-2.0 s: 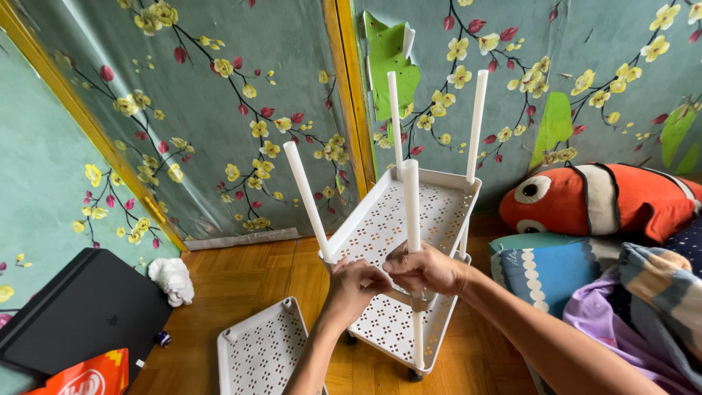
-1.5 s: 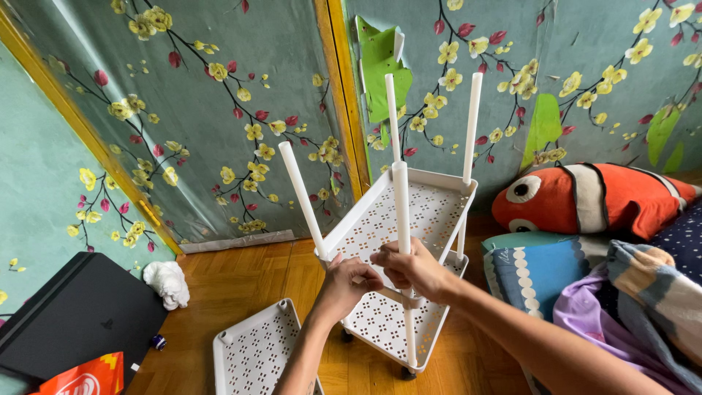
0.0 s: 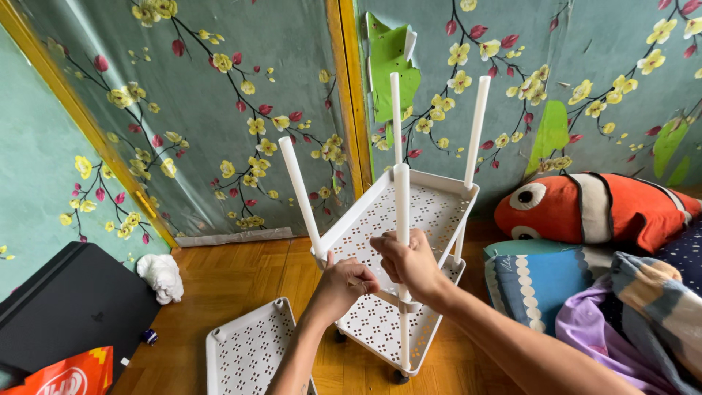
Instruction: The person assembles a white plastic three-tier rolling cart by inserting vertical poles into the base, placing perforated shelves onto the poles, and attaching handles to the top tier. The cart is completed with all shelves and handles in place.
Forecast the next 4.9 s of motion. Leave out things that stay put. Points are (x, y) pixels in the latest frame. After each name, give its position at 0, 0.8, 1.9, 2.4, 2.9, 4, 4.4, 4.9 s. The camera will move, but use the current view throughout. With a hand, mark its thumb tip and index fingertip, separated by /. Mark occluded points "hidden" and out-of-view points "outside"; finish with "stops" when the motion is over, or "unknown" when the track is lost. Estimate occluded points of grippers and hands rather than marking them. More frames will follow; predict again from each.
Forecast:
white plastic rolling cart: (395, 259) (395, 263) (407, 271) (410, 270) (413, 272) (400, 282) stops
white perforated shelf tray: (257, 354) (257, 354) (257, 354) (241, 367) (274, 338) (109, 320) (114, 310) (110, 308)
white plastic pole: (403, 230) (398, 231) (319, 228) stops
left hand: (375, 285)/(373, 290) (375, 284)/(371, 287) (314, 304)/(297, 301) (299, 351)/(293, 358) (245, 364)/(255, 362) (208, 333)/(205, 334) (217, 329)/(213, 334) (217, 330)/(212, 335)
right hand: (375, 240)/(393, 259) (379, 238)/(389, 262) (401, 287)/(402, 281) (401, 291)/(404, 282) (403, 297)/(401, 276) (265, 364)/(275, 362) (260, 348)/(263, 347) (260, 359)/(268, 362)

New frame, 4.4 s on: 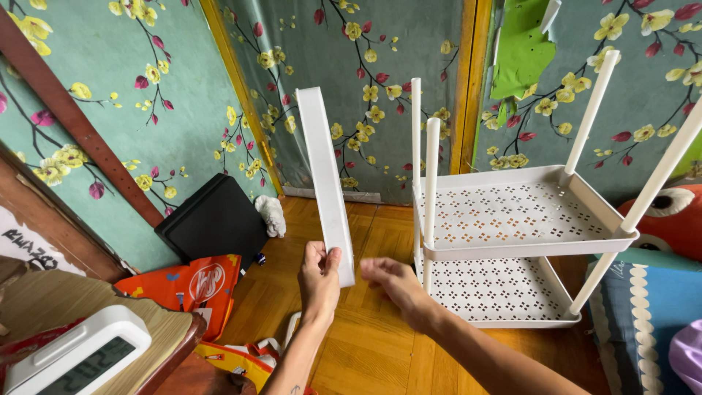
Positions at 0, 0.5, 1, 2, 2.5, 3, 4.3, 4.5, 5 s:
white perforated shelf tray: (326, 187) (323, 185) (329, 181) (335, 181) (330, 181) (313, 175) (317, 164) stops
left hand: (337, 248)/(332, 251) (337, 248)/(332, 252) (342, 247)/(338, 252) (347, 248)/(342, 251) (340, 248)/(336, 251) (330, 241)/(327, 243) (333, 237)/(331, 238) (332, 236)/(329, 237) (328, 239)/(324, 238)
right hand: (366, 273)/(366, 275) (363, 284)/(367, 288) (378, 253)/(374, 276) (376, 258)/(379, 255) (369, 248)/(375, 255) (382, 316)/(385, 306) (399, 378)/(402, 367) (388, 304)/(391, 292) (383, 296)/(385, 299)

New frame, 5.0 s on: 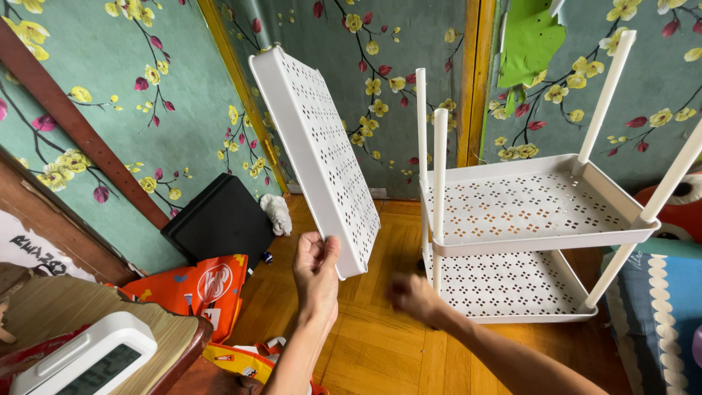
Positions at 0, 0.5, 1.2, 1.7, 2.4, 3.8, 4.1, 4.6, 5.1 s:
white perforated shelf tray: (318, 161) (318, 161) (316, 160) (328, 154) (308, 152) (294, 172) (299, 183) (317, 179) (317, 168)
left hand: (334, 238)/(330, 237) (336, 236)/(332, 236) (335, 237)/(330, 238) (344, 236)/(340, 237) (342, 235)/(335, 236) (355, 241)/(344, 241) (335, 240)/(333, 240) (311, 239)/(314, 237) (309, 242)/(312, 239)
right hand: (392, 295)/(394, 298) (408, 252)/(394, 275) (448, 379)/(428, 357) (380, 235)/(380, 249) (381, 278)/(386, 266) (375, 272)/(376, 261) (409, 315)/(411, 313) (391, 327)/(390, 292) (383, 255)/(388, 256)

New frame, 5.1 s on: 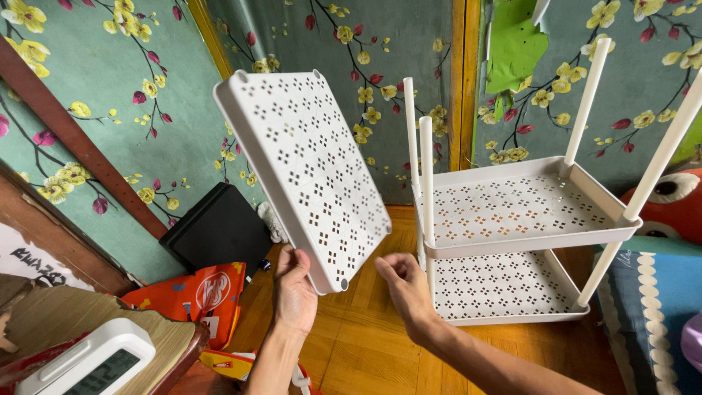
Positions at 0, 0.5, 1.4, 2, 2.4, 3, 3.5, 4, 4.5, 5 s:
white perforated shelf tray: (307, 178) (314, 174) (317, 175) (310, 172) (316, 173) (306, 178) (313, 175) (307, 182) (323, 180) (305, 172)
left hand: (301, 250)/(304, 247) (309, 255)/(311, 256) (322, 254)/(317, 255) (316, 251)/(313, 253) (321, 252)/(321, 254) (314, 248)/(316, 248) (322, 254)/(320, 254) (309, 247)/(312, 255) (319, 252)/(326, 251) (300, 247)/(306, 252)
right hand: (375, 261)/(380, 261) (337, 236)/(340, 233) (346, 227)/(340, 231) (380, 345)/(387, 339) (341, 262)/(346, 252) (355, 256)/(357, 259) (342, 252)/(348, 249) (359, 283)/(363, 284) (336, 252)/(346, 240) (383, 282)/(388, 284)

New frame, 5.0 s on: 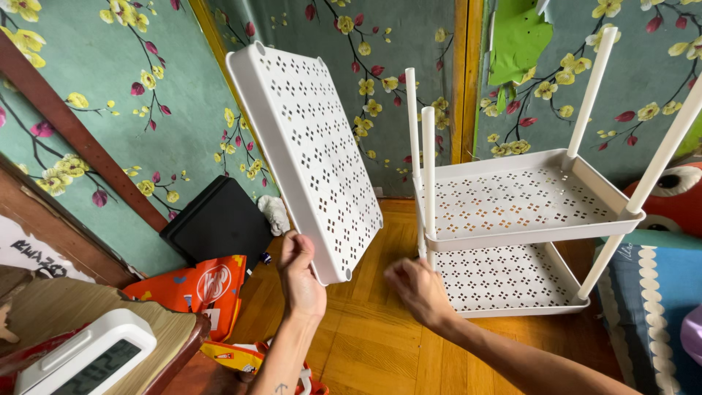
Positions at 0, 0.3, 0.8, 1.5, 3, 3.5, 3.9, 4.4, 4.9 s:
white plastic rolling cart: (513, 230) (513, 230) (513, 230) (513, 230) (513, 230) (513, 230) (513, 230) (530, 225) (528, 230)
white perforated shelf tray: (308, 160) (312, 165) (313, 165) (307, 159) (306, 147) (436, 58) (597, 4) (599, 44) (599, 46)
left hand: (304, 236)/(309, 242) (290, 233)/(299, 230) (282, 236)/(290, 229) (277, 233)/(288, 223) (275, 229)/(285, 221) (364, 150)/(362, 145) (503, 77)/(509, 77) (526, 81)/(524, 80) (527, 61)/(523, 56)
right hand: (386, 272)/(391, 274) (410, 291)/(407, 262) (449, 353)/(420, 306) (386, 271)/(386, 269) (430, 329)/(403, 305) (486, 134)/(478, 115) outside outside/(681, 78) outside/(668, 81)

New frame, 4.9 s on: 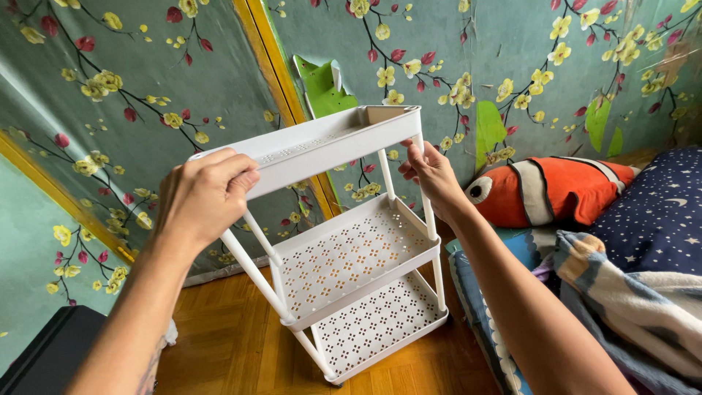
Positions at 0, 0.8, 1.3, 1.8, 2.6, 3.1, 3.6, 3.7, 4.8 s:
white plastic rolling cart: (356, 280) (349, 283) (340, 277) (329, 279) (325, 286) (309, 309) (317, 303) (321, 303) (323, 289)
white perforated shelf tray: (307, 150) (292, 154) (269, 160) (269, 147) (262, 148) (245, 186) (253, 185) (264, 185) (273, 167)
white plastic pole: (250, 270) (250, 270) (250, 270) (250, 270) (250, 270) (250, 270) (194, 323) (202, 318) (228, 311)
left hand: (253, 172)/(253, 167) (219, 194)/(226, 185) (315, 183)/(310, 145) (333, 165)/(348, 137) (322, 172)/(353, 149) (290, 207)/(291, 174) (145, 262)/(137, 240) (150, 262)/(142, 236) (241, 261)/(173, 220)
right hand: (412, 145)/(399, 146) (390, 152)/(380, 162) (380, 158)/(372, 174) (358, 178)/(341, 187) (366, 155)/(348, 178) (348, 153)/(347, 177) (331, 154)/(341, 125) (291, 185)/(296, 158) (260, 200)/(272, 202)

